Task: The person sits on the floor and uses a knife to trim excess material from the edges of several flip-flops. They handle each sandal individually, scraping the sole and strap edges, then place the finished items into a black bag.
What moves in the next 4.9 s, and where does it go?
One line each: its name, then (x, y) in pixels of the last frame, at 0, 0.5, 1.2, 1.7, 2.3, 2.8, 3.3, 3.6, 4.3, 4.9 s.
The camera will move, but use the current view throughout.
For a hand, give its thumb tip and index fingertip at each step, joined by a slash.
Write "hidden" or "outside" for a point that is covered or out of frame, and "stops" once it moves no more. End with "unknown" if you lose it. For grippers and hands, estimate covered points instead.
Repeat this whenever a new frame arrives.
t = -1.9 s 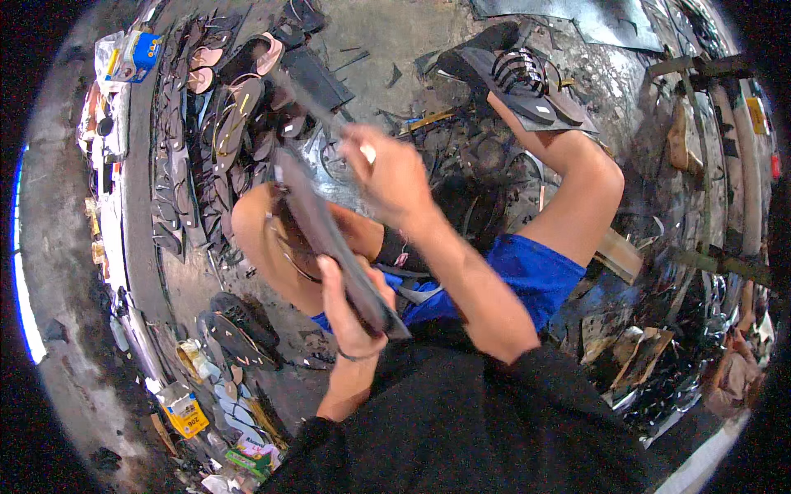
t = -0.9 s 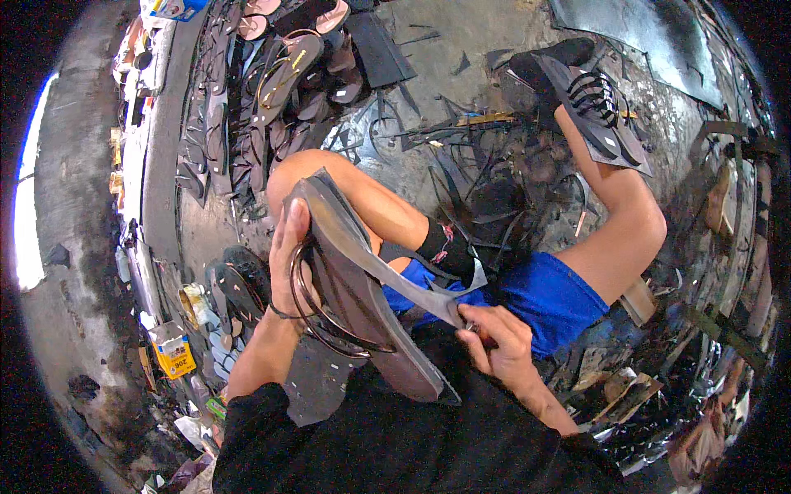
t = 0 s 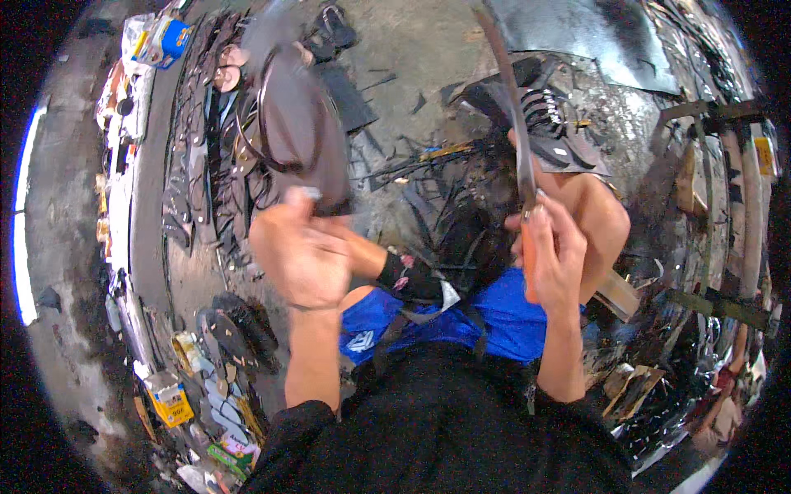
long knife with wooden handle: (522, 154) (446, 237) (418, 166) (438, 308) (400, 195) (385, 314) (379, 293) (371, 291) (361, 206) (410, 304)
brown flip-flop: (297, 123) (374, 185) (379, 246) (365, 275) (394, 310) (341, 337) (359, 333) (374, 341) (330, 234) (345, 257)
left hand: (277, 207)/(288, 193) (386, 189)/(396, 176) (387, 263)/(396, 242) (376, 305)/(391, 282) (395, 392)/(404, 339) (272, 256)/(308, 249) (341, 289)/(356, 269) (388, 320)/(389, 280) (328, 228)/(365, 210) (345, 273)/(376, 268)
right hand: (531, 212)/(522, 196) (472, 308)/(482, 285) (450, 234)/(459, 213) (488, 358)/(495, 336) (401, 275)/(410, 256) (446, 351)/(446, 327) (463, 324)/(463, 292) (456, 316)/(452, 283) (433, 286)/(445, 227) (451, 338)/(456, 316)

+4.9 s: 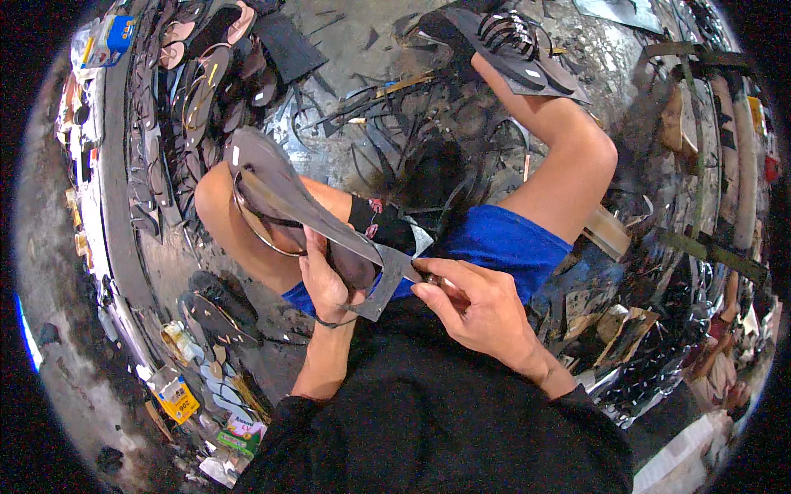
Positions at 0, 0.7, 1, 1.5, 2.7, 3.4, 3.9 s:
long knife with wooden handle: (371, 253) (521, 137) (532, 138) (477, 118) hidden (579, 204) (614, 225)
black multi-strap sandal: (509, 47) (509, 47) (482, 44) (452, 35) (446, 59) (390, 214) (384, 243)
brown flip-flop with rubber backing: (554, 68) (554, 68) (523, 53) (436, 89) stops
left hand: (299, 227)/(333, 218) (388, 69)/(431, 75) (471, 60)/(475, 65) (438, 53)/(437, 60) (421, 84)/(432, 89) (268, 132)/(246, 84) (334, 153)/(339, 148)
right hand: (422, 289)/(426, 263) (489, 218)/(510, 183) (506, 210)/(515, 191) (469, 169)/(482, 168) (396, 77)/(403, 77) (569, 222)/(560, 223) (591, 250)/(608, 246)

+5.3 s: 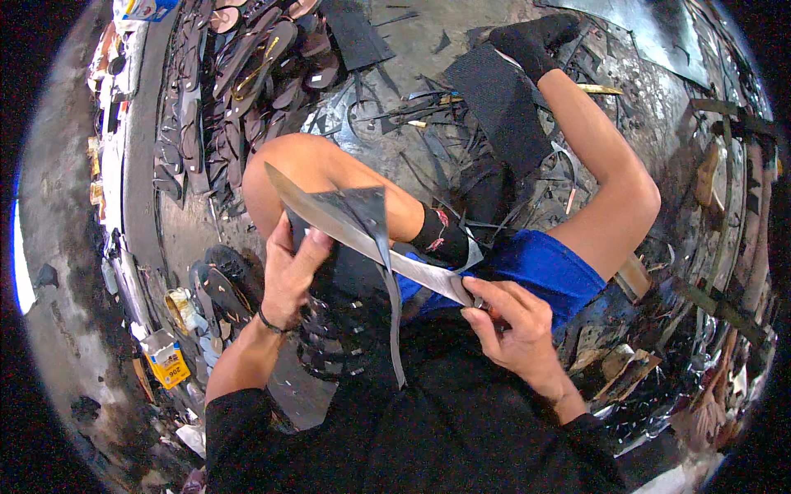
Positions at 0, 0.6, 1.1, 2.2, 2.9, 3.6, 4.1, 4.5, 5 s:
long knife with wooden handle: (393, 259) (357, 238) (456, 157) (389, 246) (379, 87) (375, 256) (369, 159) (381, 262) (345, 254)
black multi-strap sandal: (340, 303) (385, 331) (379, 187) (340, 230) (373, 254) (337, 309) (308, 287) (331, 324) (361, 334)
left hand: (323, 226)/(323, 205) (414, 284)/(411, 241) (390, 188)/(413, 166) (331, 276)/(366, 255) (359, 292)/(375, 280) (261, 194)/(292, 176) (256, 195)/(284, 181) (303, 251)/(311, 222) (396, 291)/(393, 251)
right hand: (467, 308)/(470, 280) (442, 258)/(407, 199) (503, 248)/(507, 176) (461, 298)/(454, 275) (406, 132)/(410, 119) (444, 315)/(446, 285) (444, 244)/(451, 207) (465, 298)/(472, 267) (448, 273)/(436, 239)

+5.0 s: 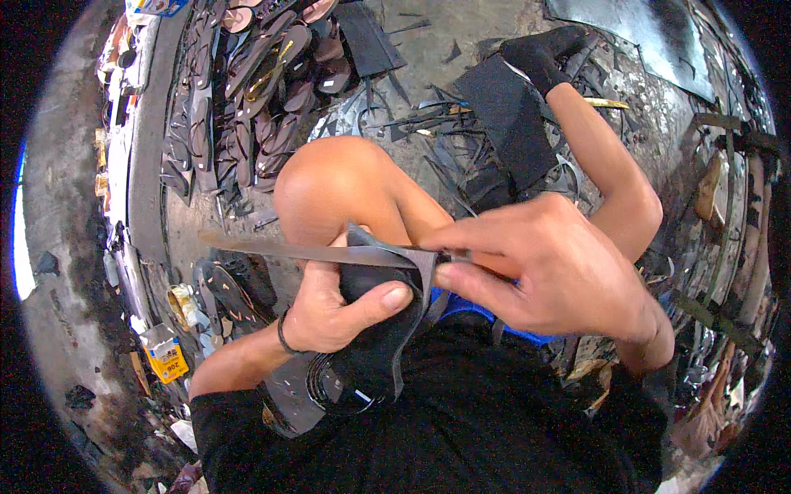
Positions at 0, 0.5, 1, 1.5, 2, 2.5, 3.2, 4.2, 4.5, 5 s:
long knife with wooden handle: (358, 256) (395, 117) (439, 255) (505, 93) (543, 93) (490, 208) (416, 241) (342, 152) (333, 108) (416, 105)
black multi-strap sandal: (368, 333) (355, 228) (357, 230) (306, 138) (346, 98) stops
brown flip-flop with rubber backing: (509, 117) (509, 117) (509, 117) (509, 117) (507, 101) (383, 149) (370, 191) (364, 203) (356, 202) (359, 230)
left hand: (405, 293)/(403, 255) (420, 288)/(427, 251) (380, 230)/(403, 217) (294, 138)/(310, 109) (418, 172)/(413, 148) (392, 143)/(407, 136) (365, 207)/(387, 192) (347, 210)/(381, 217) (339, 219)/(372, 221) (387, 270)/(374, 254)
right hand: (456, 278)/(445, 245) (476, 250)/(456, 192) (491, 313)/(498, 291) (506, 142)/(524, 145) (530, 105)/(540, 102) (533, 280)/(546, 255) (469, 304)/(478, 276) (409, 215)/(408, 198) (389, 152)/(383, 135) (406, 132)/(402, 158)

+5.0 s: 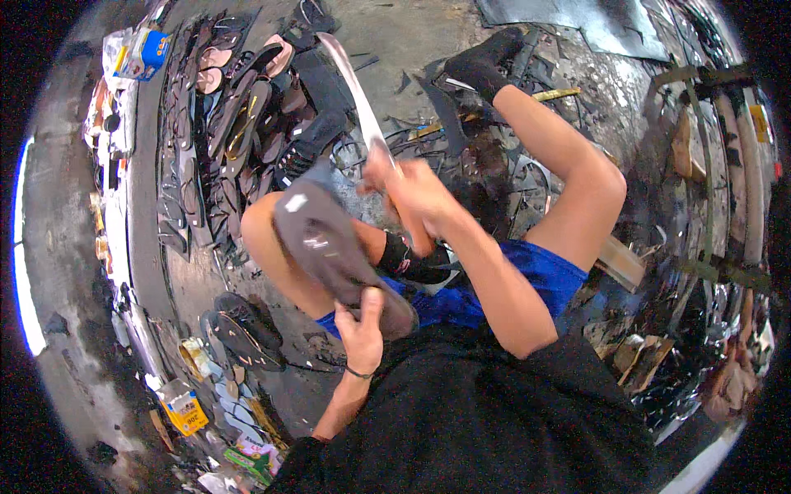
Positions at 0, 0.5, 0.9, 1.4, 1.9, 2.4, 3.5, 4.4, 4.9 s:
long knife with wooden handle: (373, 136) (367, 277) (349, 261) (375, 264) (394, 319) (344, 311) (358, 192) (420, 283) (384, 281)
brown flip-flop with rubber backing: (340, 257) (325, 298) (339, 312) (286, 303) (340, 335) (359, 349) (322, 213) (342, 260) (339, 277)
left hand: (371, 291)/(358, 278) (245, 223)/(269, 206) (285, 248)/(291, 230) (281, 279)/(277, 241) (339, 330)/(334, 302) (377, 344)/(368, 315) (286, 231)/(285, 200) (324, 255)/(349, 237) (329, 281)/(349, 264)
right hand: (367, 161)/(370, 186) (439, 322)/(437, 295) (413, 298)/(414, 271) (462, 304)/(460, 276) (491, 332)/(485, 300) (427, 327)/(417, 292) (434, 255)/(440, 223) (480, 322)/(481, 296) (445, 313)/(443, 290)

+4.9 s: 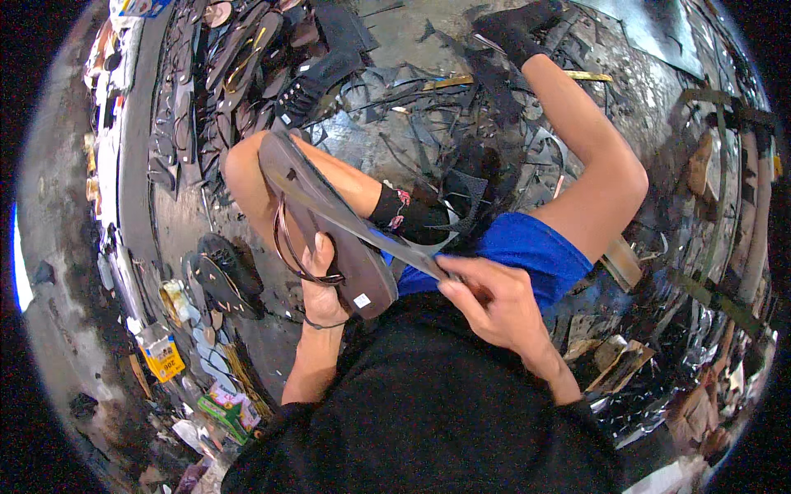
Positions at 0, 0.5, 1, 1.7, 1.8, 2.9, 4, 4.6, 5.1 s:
long knife with wooden handle: (377, 237) (316, 186) (357, 90) (371, 260) (369, 258) (305, 234) (386, 225) (395, 10) hidden
brown flip-flop with rubber backing: (328, 228) (325, 232) (345, 244) (319, 298) (321, 298) (356, 312) (323, 197) (187, 26) outside
left hand: (317, 232)/(341, 215) (311, 250)/(337, 242) (360, 279)/(357, 244) (257, 222)/(288, 209) (266, 229)/(295, 214) (374, 271)/(375, 222) (339, 217)/(364, 201) (144, 278)/(159, 232) (214, 187)/(216, 199)
right hand: (441, 281)/(441, 255) (373, 219)/(374, 196) (356, 126)/(372, 132) (444, 296)/(450, 265) (445, 295)/(453, 263) (402, 248)/(399, 216) (452, 278)/(456, 255) (382, 31)/(389, 31) (631, 135)/(645, 133)

